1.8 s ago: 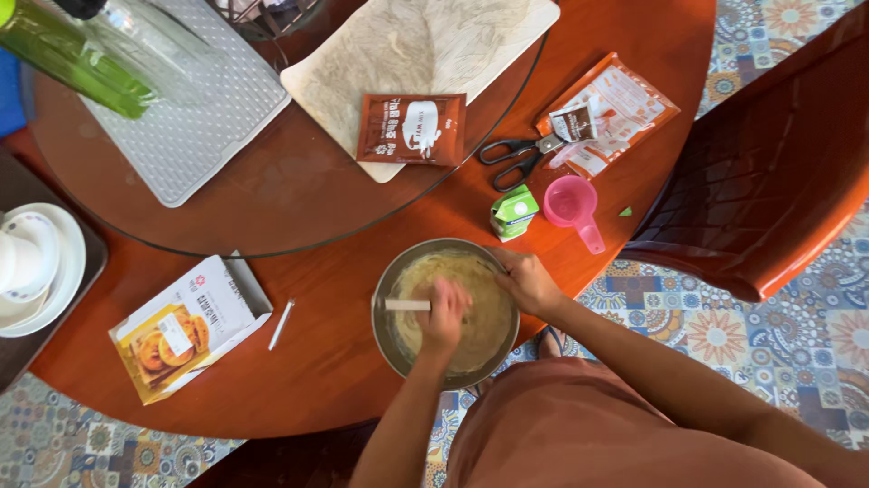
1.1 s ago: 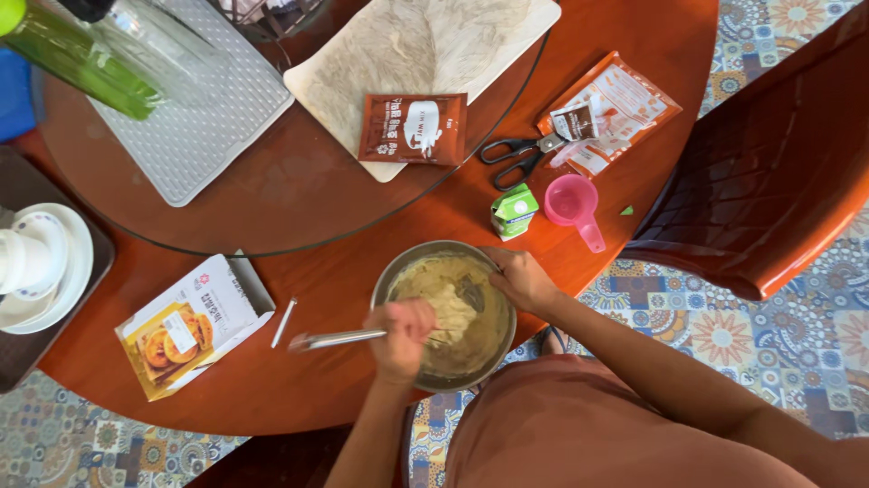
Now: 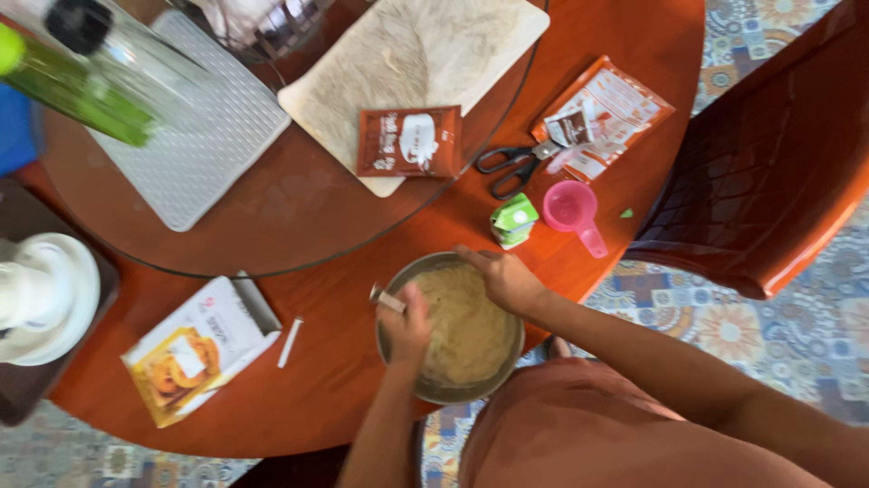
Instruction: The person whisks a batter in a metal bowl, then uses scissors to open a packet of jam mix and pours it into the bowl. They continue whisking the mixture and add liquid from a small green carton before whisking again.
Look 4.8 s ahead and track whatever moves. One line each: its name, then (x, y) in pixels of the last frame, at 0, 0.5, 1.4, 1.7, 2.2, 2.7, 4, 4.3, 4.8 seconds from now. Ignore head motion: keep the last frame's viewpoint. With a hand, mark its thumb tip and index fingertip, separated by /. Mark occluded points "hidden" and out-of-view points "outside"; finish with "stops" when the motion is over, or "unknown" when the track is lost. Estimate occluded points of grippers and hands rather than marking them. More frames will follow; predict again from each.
metal whisk: (405, 312) (398, 291) (398, 282) (394, 296) (370, 344) (410, 333) (413, 300) (388, 283) (398, 284)
left hand: (421, 289)/(428, 316) (402, 281)/(416, 304) (392, 275)/(412, 295) (407, 282)/(416, 306) (372, 320)/(394, 341) (425, 306)/(428, 334) (416, 277)/(433, 301) (389, 265)/(407, 289) (405, 264)/(418, 288)
right hand: (489, 275)/(459, 244) (488, 276)/(461, 244) (490, 276)/(464, 245) (494, 280)/(462, 251) (498, 282)/(470, 248) (465, 271)/(444, 239) (484, 266)/(462, 244) (484, 270)/(459, 248) (479, 265)/(454, 245)

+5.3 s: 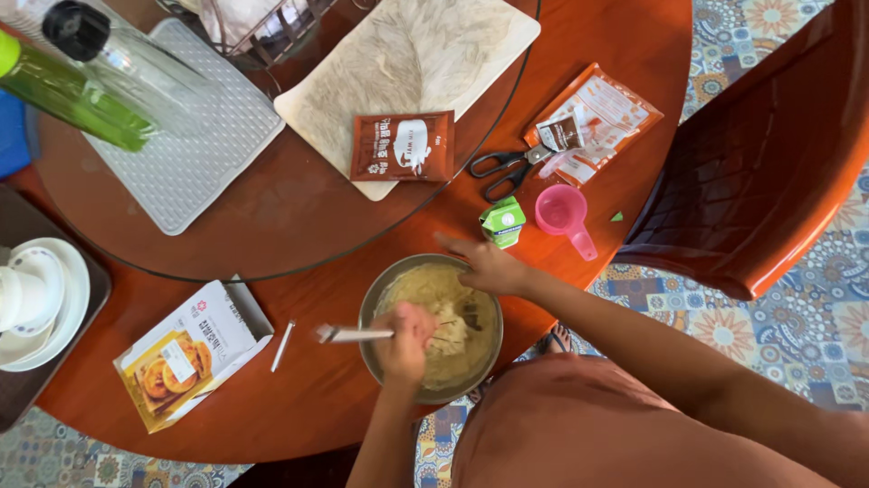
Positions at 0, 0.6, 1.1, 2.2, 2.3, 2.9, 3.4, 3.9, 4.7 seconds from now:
metal whisk: (392, 333) (366, 343) (390, 334) (411, 311) (403, 352) (405, 306) (407, 301) (400, 300) (374, 341)
metal bowl of batter: (430, 328) (436, 317) (442, 317) (434, 323) (436, 322) (434, 321) (436, 319) (434, 317) (449, 313)
left hand: (400, 306)/(414, 337) (372, 316)/(394, 345) (396, 296)/(411, 322) (409, 298)/(419, 317) (415, 308)/(424, 331) (430, 301)/(432, 327) (415, 285)/(425, 304) (411, 274)/(426, 297) (313, 363)/(332, 336)
right hand: (465, 277)/(444, 235) (488, 286)/(484, 263) (500, 286)/(480, 253) (482, 279)/(460, 253) (482, 277)/(459, 254) (486, 279)/(464, 253) (490, 278)/(467, 255) (490, 284)/(477, 254) (450, 185)/(442, 133)

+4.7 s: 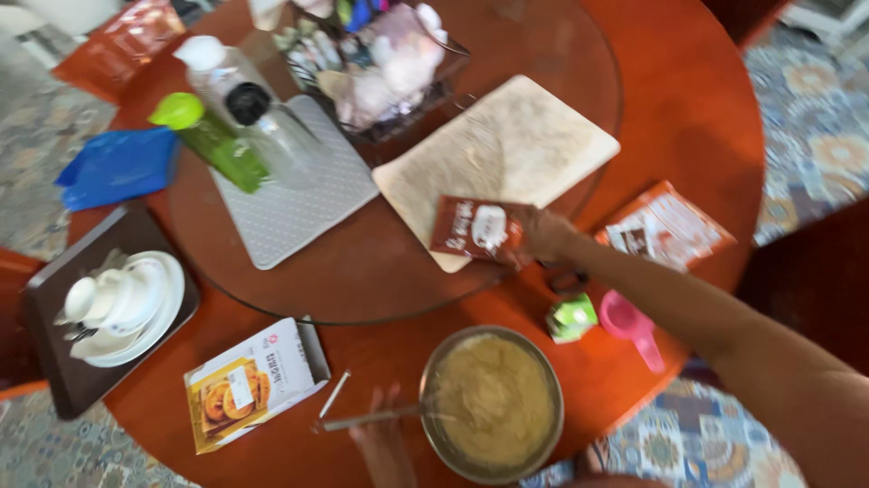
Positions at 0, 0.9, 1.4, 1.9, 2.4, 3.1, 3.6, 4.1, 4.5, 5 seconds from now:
brown jam mix packet: (481, 229) (534, 239) (849, 331) outside outside outside outside outside outside outside
black-handled scissors: (568, 275) (568, 275) (568, 275) (568, 275) (568, 275) (593, 253) (660, 231) (666, 217) (775, 261) (778, 258)
left hand: (358, 409)/(379, 385) (542, 293)/(536, 267) (771, 322)/(752, 323) outside (790, 278)/(778, 279) (570, 273)/(561, 253) (632, 247)/(617, 224) (634, 244)/(619, 228) (723, 281)/(720, 265) (722, 282)/(723, 257)
right hand: (517, 259)/(516, 212) (591, 297)/(567, 263) (785, 356)/(777, 345) outside outside outside outside outside outside outside

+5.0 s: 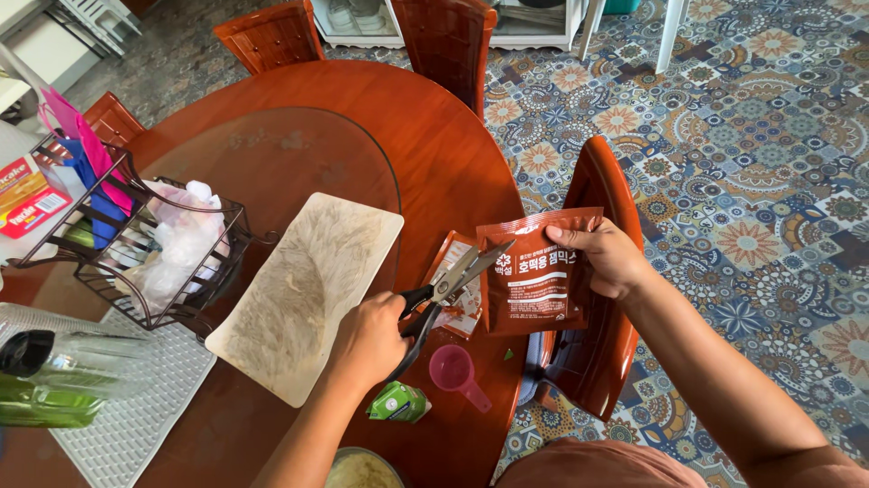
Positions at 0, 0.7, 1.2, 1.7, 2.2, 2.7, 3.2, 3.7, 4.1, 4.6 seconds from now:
brown jam mix packet: (538, 272) (540, 265) (560, 251) (546, 297) (547, 316) (549, 317) (520, 322) (502, 315) (541, 343) (486, 370)
black-handled scissors: (437, 296) (436, 298) (422, 287) (436, 292) (431, 305) stops
thin brown packet strip: hidden hidden hidden hidden hidden (536, 273) (502, 233) (479, 266) stops
left hand: (411, 334)/(401, 316) (407, 330)/(397, 320) (419, 317)/(398, 312) (445, 299)/(428, 317) (537, 310)/(518, 329) (535, 336)/(527, 340) (513, 364)/(497, 390) (491, 330)/(474, 354) (486, 322)/(547, 319) (434, 335)/(456, 317)
right hand: (553, 228)/(539, 226) (553, 226)/(540, 224) (575, 219)/(562, 215) (557, 258)/(543, 251) (552, 322)/(520, 261) (525, 239)/(538, 254) (489, 209)/(498, 215) (510, 295)/(491, 306) (517, 316)/(499, 310) (547, 418)/(510, 357)

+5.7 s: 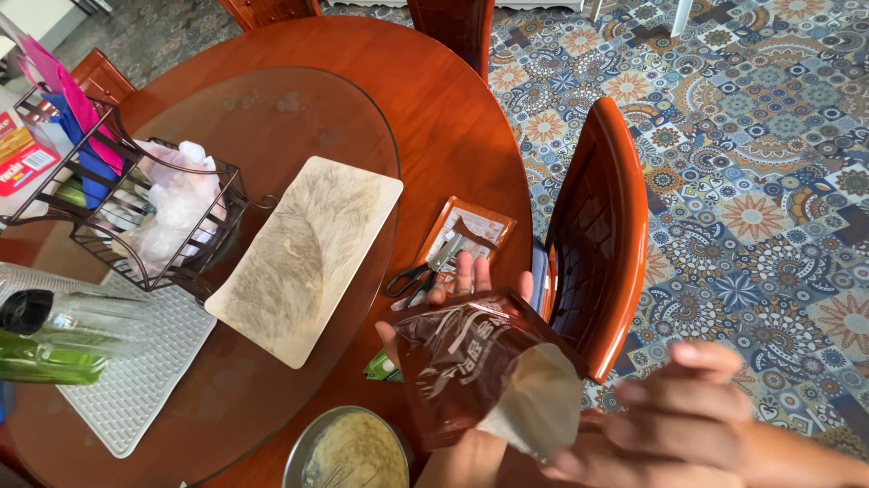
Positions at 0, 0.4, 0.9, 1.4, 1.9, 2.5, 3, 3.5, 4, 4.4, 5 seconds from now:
brown jam mix packet: (482, 369) (544, 411) (581, 409) (550, 412) (534, 374) (583, 376) (534, 335) (507, 313) (517, 324) (537, 375) (538, 394)
left hand: (376, 326)/(436, 293) (385, 358)/(464, 329) (402, 378)/(489, 353) (413, 355)/(482, 328) (468, 343)/(502, 314) (585, 438)/(490, 304) (487, 345)/(494, 332) (448, 323)/(461, 316) (496, 327)/(490, 319) (471, 353)/(477, 344) (493, 373)/(497, 369)
right hand: (547, 458)/(597, 459) (741, 446)/(759, 427) (621, 395)/(625, 359) (656, 423)/(651, 346) (598, 379)/(599, 353) (645, 334)/(637, 328) (581, 289)/(576, 287) (557, 268)/(550, 252) (547, 295)/(542, 290) (559, 317)/(539, 314) (547, 332)/(544, 341)

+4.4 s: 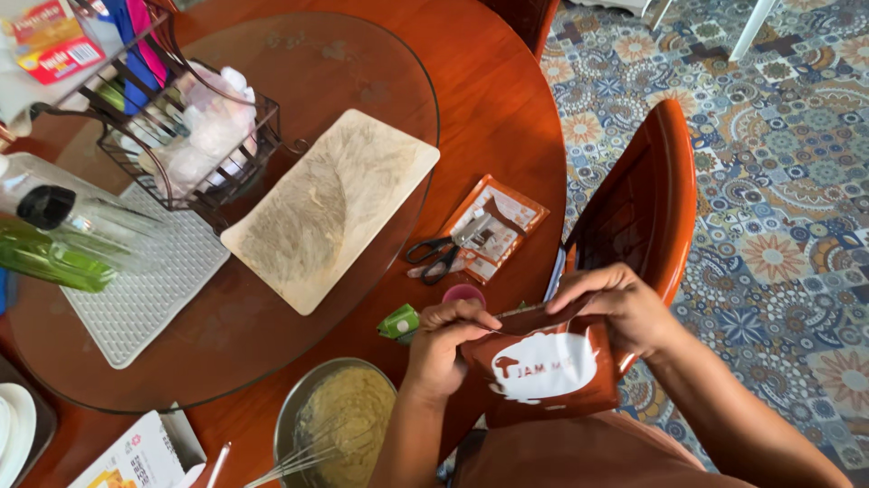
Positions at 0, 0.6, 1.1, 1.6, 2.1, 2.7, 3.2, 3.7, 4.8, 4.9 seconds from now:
brown jam mix packet: (543, 363) (537, 382) (536, 403) (534, 413) (497, 429) outside outside outside (406, 391) (363, 363)
left hand: (483, 329)/(492, 322) (498, 353)/(502, 350) (487, 365)/(499, 345) (479, 395)/(489, 386) (465, 409)/(469, 401) outside/(371, 480) outside outside (389, 423)/(384, 389) (352, 395)/(344, 368)
right hand: (575, 312)/(556, 305) (557, 325)/(553, 332) (540, 352)/(524, 342) (551, 375)/(521, 365) (519, 395)/(474, 378) (432, 452)/(398, 461) outside outside (416, 358)/(404, 355) (390, 319)/(376, 304)

